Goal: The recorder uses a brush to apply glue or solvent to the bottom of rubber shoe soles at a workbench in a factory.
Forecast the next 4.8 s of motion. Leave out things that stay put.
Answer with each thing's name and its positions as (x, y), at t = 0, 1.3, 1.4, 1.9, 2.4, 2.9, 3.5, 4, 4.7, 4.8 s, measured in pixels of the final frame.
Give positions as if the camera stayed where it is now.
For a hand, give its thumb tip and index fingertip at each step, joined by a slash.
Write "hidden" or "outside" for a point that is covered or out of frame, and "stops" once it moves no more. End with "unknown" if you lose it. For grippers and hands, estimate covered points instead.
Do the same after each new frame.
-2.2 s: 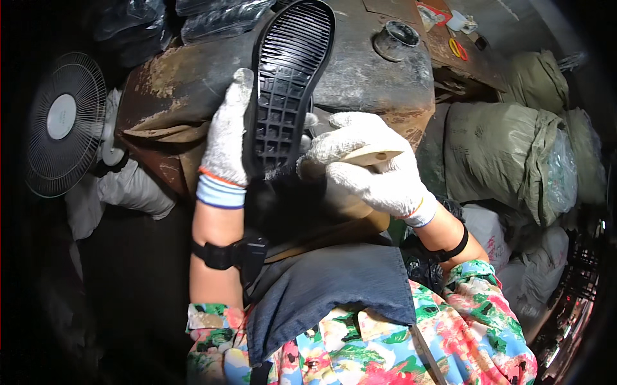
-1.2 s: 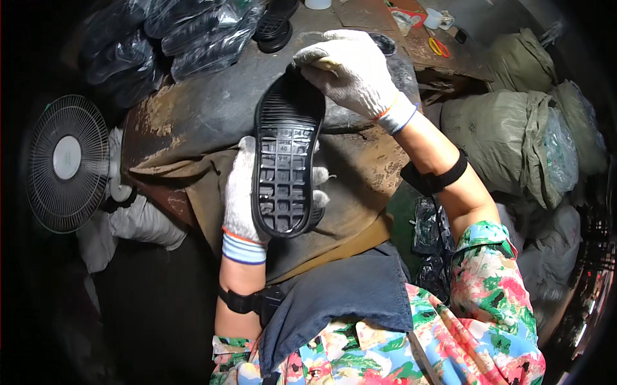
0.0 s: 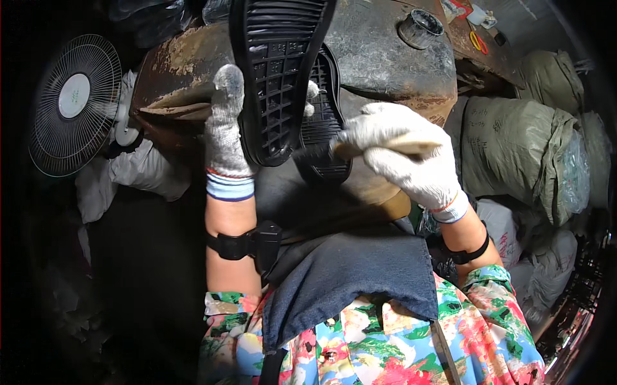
wooden-handled glue brush: (366, 148) hidden hidden (459, 30) (426, 19) (459, 26) (398, 9) (376, 114) (406, 63) (407, 62)
black rubber shoe sole: (321, 116) (321, 116) (321, 116) (340, 116) (364, 80) outside (389, 65) (351, 49) (400, 64) (398, 59)
left hand: (208, 74)/(294, 66) (160, 200)/(161, 188) (209, 142)/(210, 127) (319, 117)/(334, 113) (282, 80)/(304, 66) (264, 28)/(321, 26) (292, 69)/(351, 83) (293, 61)/(333, 53) (315, 80)/(347, 82) (314, 84)/(348, 86)
right hand: (360, 166)/(347, 150) (309, 40)/(286, 22) (369, 27)/(357, 10) (461, 26)/(460, 19) (430, 21)/(430, 18) (468, 28)/(466, 24) (399, 8)/outside (369, 118)/(371, 80) (405, 58)/(404, 50) (398, 64)/(397, 55)

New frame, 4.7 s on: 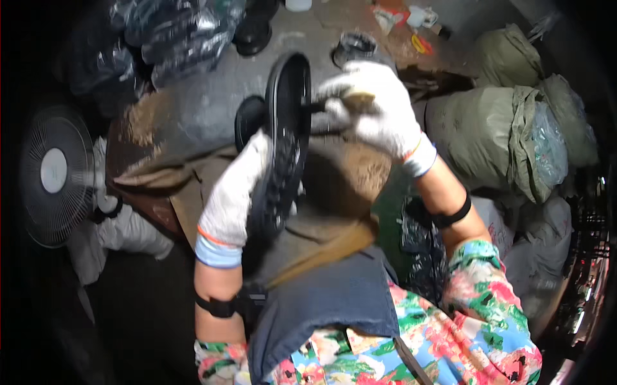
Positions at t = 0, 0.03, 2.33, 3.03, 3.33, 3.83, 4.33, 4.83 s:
wooden-handled glue brush: (337, 102) (338, 101) (334, 92) (359, 51) (369, 36) (358, 42) (393, 20) (297, 61)
black rubber shoe sole: (282, 146) (283, 134) (198, 272) hidden hidden hidden hidden hidden
black rubber shoe sole: (251, 125) (251, 125) (251, 125) (251, 125) (251, 125) (241, 141) (208, 82) (265, 135)
left hand: (253, 142)/(286, 133) (253, 145)/(288, 137) (259, 186)/(285, 180) (134, 274)/(129, 258) (287, 176)/(272, 179) (225, 179)/(243, 155) (182, 113)/(242, 87) (228, 132)/(283, 124)
right hand: (335, 97)/(332, 89) (330, 105)/(327, 96) (328, 93)/(322, 82) (318, 81)/(302, 65) (382, 43)/(374, 30) (356, 45)/(358, 45) (394, 25)/(393, 22) (294, 61)/(285, 58)

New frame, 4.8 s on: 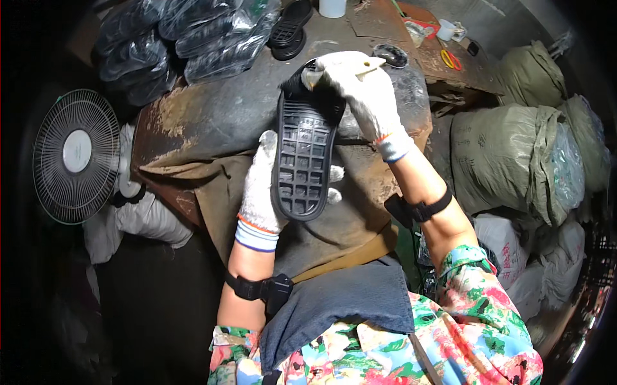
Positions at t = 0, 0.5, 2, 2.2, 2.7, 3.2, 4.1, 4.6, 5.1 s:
wooden-handled glue brush: (333, 73) (343, 185) (312, 136) (299, 172) (315, 196) (357, 144) (385, 80) (397, 53) (395, 60)
black rubber shoe sole: (306, 144) (290, 131) (297, 167) (284, 160) (247, 144) (314, 147) hidden hidden hidden
left hand: (262, 135)/(316, 132) (250, 127)/(292, 125) (268, 167)/(311, 154) (255, 171)/(292, 154) (199, 162)/(257, 141) (301, 188)/(297, 177) (152, 321)/(150, 297) (199, 144)/(213, 127) (108, 49)/(114, 48)
right hand: (330, 73)/(322, 69) (330, 195)/(328, 182) (304, 146)/(295, 134) (292, 185)/(280, 173) (309, 212)/(299, 197) (351, 156)/(344, 146) (348, 89)/(342, 75) (401, 48)/(396, 40) (380, 6)/outside

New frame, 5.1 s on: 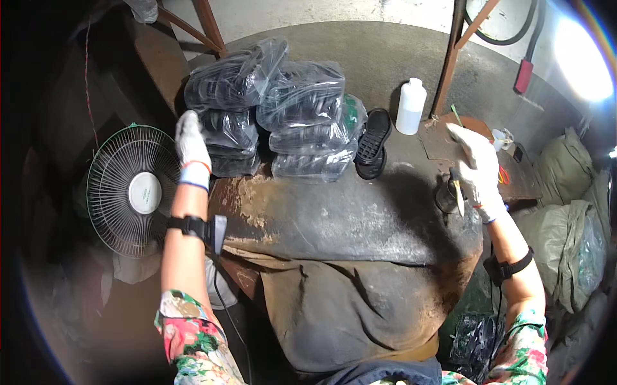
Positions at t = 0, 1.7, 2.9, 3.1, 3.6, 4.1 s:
clear plastic bag: (234, 75) (392, 180) hidden hidden hidden hidden
left hand: (190, 113)/(195, 112) (494, 363)/(507, 370) (370, 259)/(362, 234) (379, 271)/(378, 245) (386, 273)/(393, 259) (342, 283)/(345, 273)
right hand: (458, 152)/(452, 128) (357, 248)/(371, 201) (366, 248)/(375, 229) (374, 261)/(378, 242) (374, 259)/(382, 246) (374, 269)/(373, 257)

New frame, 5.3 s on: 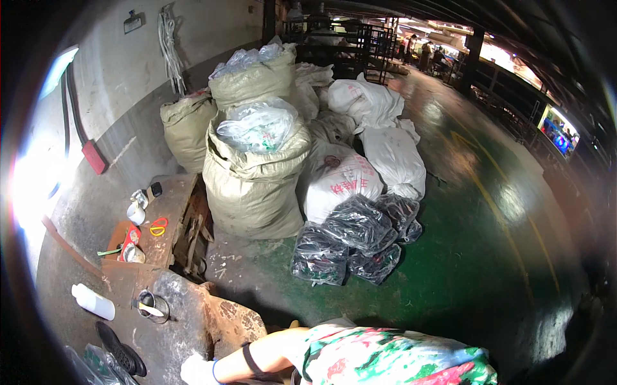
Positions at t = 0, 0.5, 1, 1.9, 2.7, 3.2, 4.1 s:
clear plastic bag: hidden outside outside outside (213, 227) (235, 83) (214, 141)
bundle of black rubber soles: hidden outside outside (183, 379) outside stops
left hand: outside (113, 330)/(89, 325) outside (118, 259)/(125, 264) outside outside unknown
right hand: outside outside outside outside (237, 237)/(231, 236) (233, 111)/(234, 97) (232, 145)/(217, 143)

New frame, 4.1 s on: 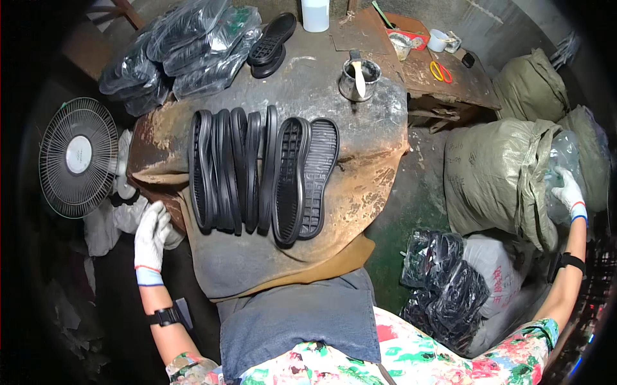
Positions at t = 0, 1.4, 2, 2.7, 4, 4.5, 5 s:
wooden-handled glue brush: (358, 73) (360, 54) (351, 72) (321, 65) (294, 122) (278, 102) (286, 105)
black rubber shoe sole: (202, 170) (166, 157) (129, 168) (231, 152) (215, 167) (228, 186) (227, 184)
left hand: (150, 211)/(159, 202) (163, 165)/(175, 151) (144, 175)/(187, 141) (216, 149)/(263, 147) (211, 163)/(238, 150) (210, 175)/(257, 182) (211, 170)/(260, 171)
right hand: (560, 190)/(560, 169) (363, 56)/(360, 56) (374, 73)/(370, 68) (338, 60)/(327, 54) (284, 139)/(279, 128) (269, 106)/(265, 96) (268, 113)/(267, 102)

